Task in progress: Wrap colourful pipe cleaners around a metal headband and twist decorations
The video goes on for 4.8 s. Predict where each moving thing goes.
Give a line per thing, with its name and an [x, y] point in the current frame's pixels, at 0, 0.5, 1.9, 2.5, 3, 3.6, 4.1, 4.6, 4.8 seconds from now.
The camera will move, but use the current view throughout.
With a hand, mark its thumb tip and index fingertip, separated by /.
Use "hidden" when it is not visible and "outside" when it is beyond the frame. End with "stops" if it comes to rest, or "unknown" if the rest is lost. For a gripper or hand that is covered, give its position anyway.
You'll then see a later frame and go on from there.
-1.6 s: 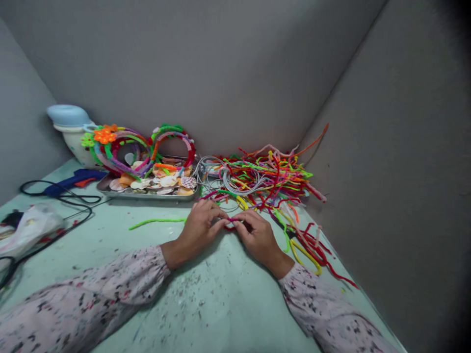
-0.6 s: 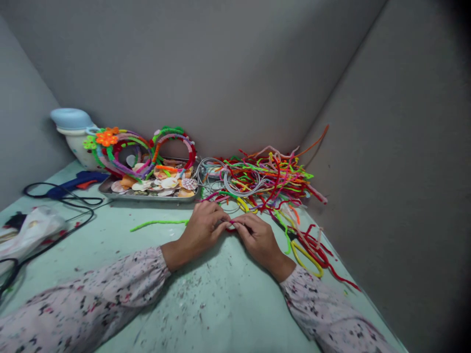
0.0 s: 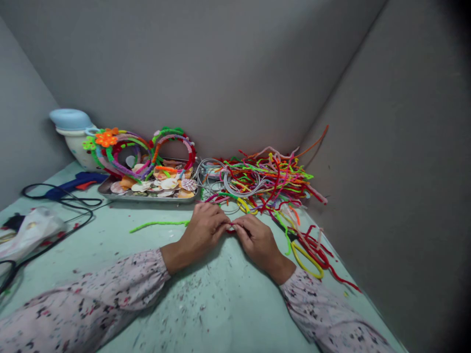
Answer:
thin metal headband: [230, 213] [230, 213] [232, 213] [232, 212] [232, 214] [231, 213] [230, 213] [229, 210] [229, 203]
left hand: [230, 224]/[230, 226] [229, 224]/[230, 227] [231, 222]/[230, 224] [219, 211]/[224, 209] [230, 224]/[232, 220] [229, 220]/[227, 225] [227, 222]/[224, 227] [228, 214]/[228, 221] [217, 206]/[221, 204]
right hand: [237, 227]/[230, 226] [235, 229]/[228, 224] [237, 228]/[230, 225] [250, 217]/[244, 214] [245, 220]/[239, 218] [239, 225]/[232, 218] [239, 228]/[229, 221] [243, 222]/[234, 216] [248, 218]/[239, 212]

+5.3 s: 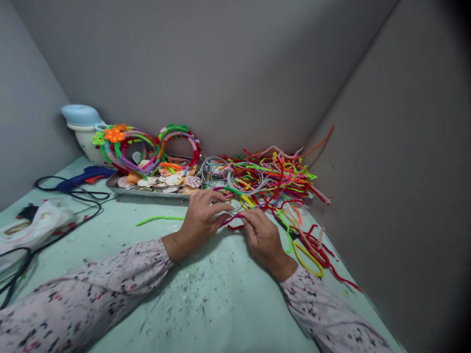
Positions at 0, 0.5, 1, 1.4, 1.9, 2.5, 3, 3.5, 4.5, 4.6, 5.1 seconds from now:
magenta pipe cleaner: [233, 218] [225, 228] [225, 228] [224, 225] [225, 220] [226, 211] [225, 213] [228, 209] stops
left hand: [230, 213]/[233, 208] [234, 218]/[234, 214] [234, 220]/[232, 216] [234, 219]/[230, 217] [229, 219]/[229, 219] [232, 220]/[228, 222] [232, 222]/[230, 222] [230, 220]/[227, 222] [227, 218]/[225, 225] [227, 218]/[225, 225] [226, 219]/[227, 215]
right hand: [245, 221]/[236, 214] [244, 222]/[234, 216] [244, 222]/[235, 217] [243, 222]/[235, 217] [243, 222]/[234, 217] [242, 224]/[233, 219] [242, 223]/[234, 220] [241, 224]/[233, 221] [240, 226]/[231, 223] [240, 226]/[231, 223] [242, 223]/[233, 219]

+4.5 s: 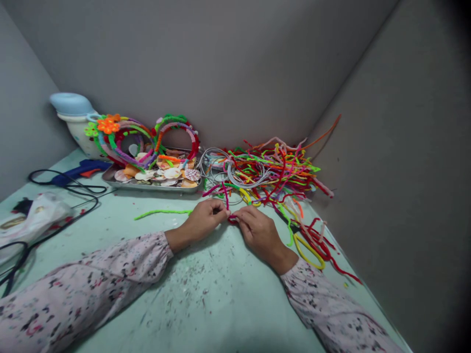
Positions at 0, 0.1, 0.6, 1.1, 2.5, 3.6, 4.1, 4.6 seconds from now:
magenta pipe cleaner: [227, 203] [227, 203] [230, 201] [231, 201] [232, 210] [234, 212] stops
left hand: [227, 212]/[225, 218] [227, 212]/[225, 218] [227, 213]/[227, 209] [231, 214]/[233, 211] [230, 212]/[234, 211] [231, 211]/[233, 211] [232, 211]/[231, 214] [233, 214]/[230, 217]

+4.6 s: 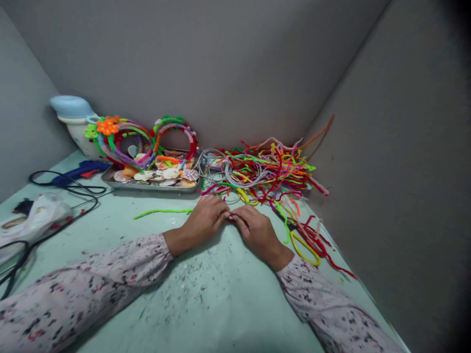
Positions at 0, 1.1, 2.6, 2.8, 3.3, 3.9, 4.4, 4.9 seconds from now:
left hand: [230, 213]/[228, 216] [231, 210]/[229, 214] [222, 202]/[229, 193] [219, 200]/[223, 187] [225, 214]/[234, 214] [224, 205]/[221, 195] [229, 211]/[230, 204] [232, 211]/[230, 206]
right hand: [235, 218]/[230, 216] [238, 215]/[231, 214] [245, 210]/[238, 208] [251, 206]/[244, 204] [245, 210]/[239, 208] [244, 210]/[238, 208] [240, 213]/[235, 212] [240, 214]/[234, 213]

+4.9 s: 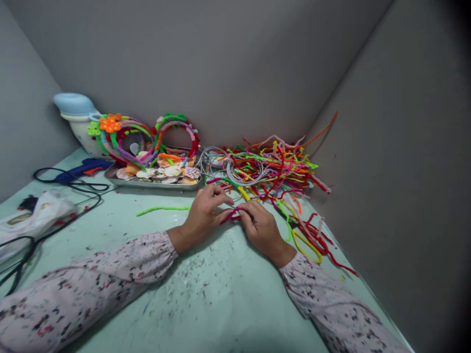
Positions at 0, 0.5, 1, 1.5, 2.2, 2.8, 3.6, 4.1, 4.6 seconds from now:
magenta pipe cleaner: [230, 215] [228, 219] [226, 223] [227, 217] [228, 212] [228, 203] stops
left hand: [234, 209]/[233, 204] [233, 209]/[232, 204] [232, 209]/[231, 205] [232, 210]/[229, 208] [233, 210]/[232, 208] [234, 211]/[231, 212] [233, 210]/[232, 213] [234, 209]/[232, 216] [233, 210]/[231, 217]
right hand: [242, 212]/[236, 211] [242, 213]/[235, 212] [241, 214]/[234, 213] [239, 214]/[233, 214] [241, 214]/[233, 213] [239, 216]/[232, 215] [237, 216]/[235, 214] [237, 217]/[236, 218] [235, 218]/[234, 220]

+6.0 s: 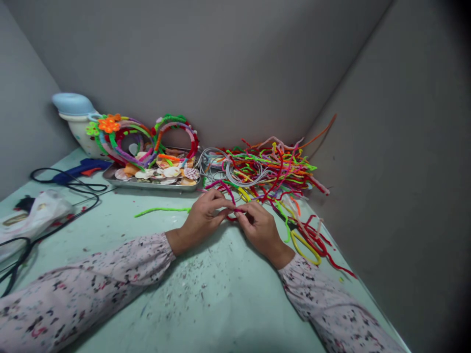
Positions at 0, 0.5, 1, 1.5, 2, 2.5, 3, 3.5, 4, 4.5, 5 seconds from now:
magenta pipe cleaner: [233, 201] [233, 201] [234, 208] [235, 209] [235, 210] [235, 210] [235, 211] [235, 211] [234, 211] [235, 209] [235, 205]

